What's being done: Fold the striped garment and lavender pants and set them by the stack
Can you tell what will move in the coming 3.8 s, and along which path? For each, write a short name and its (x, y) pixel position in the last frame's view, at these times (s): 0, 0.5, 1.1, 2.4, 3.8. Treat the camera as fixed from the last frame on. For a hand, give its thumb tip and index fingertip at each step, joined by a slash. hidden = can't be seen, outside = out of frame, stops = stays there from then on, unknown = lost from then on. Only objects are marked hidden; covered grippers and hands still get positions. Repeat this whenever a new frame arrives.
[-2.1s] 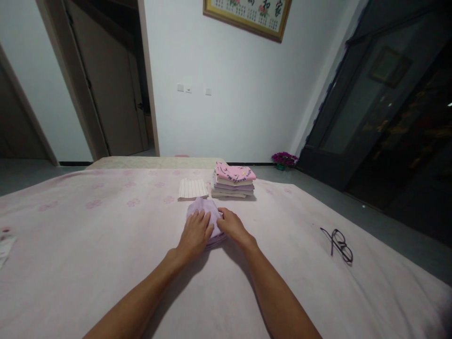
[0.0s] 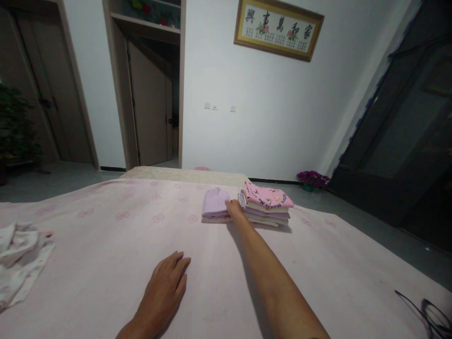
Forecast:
white printed garment: (20, 260) (20, 260) (20, 260) (62, 246) (173, 280)
left hand: (181, 275)/(189, 260) (181, 274)/(188, 260) (180, 275)/(189, 260) (68, 220)/(69, 217) (165, 271)/(167, 265)
right hand: (224, 200)/(228, 198) (210, 207)/(212, 199) (229, 227)/(232, 214) (235, 271)/(231, 257) (230, 279)/(227, 259)

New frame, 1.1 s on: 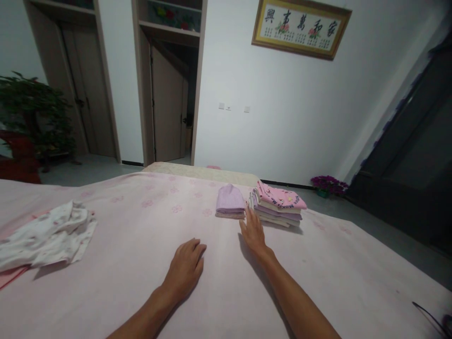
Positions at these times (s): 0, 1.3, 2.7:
white printed garment: (54, 237) (116, 219) (195, 260)
left hand: (199, 258)/(206, 247) (118, 201)/(116, 199) (188, 253)/(188, 248)
right hand: (242, 222)/(245, 211) (247, 262)/(244, 249) (244, 266)/(241, 249)

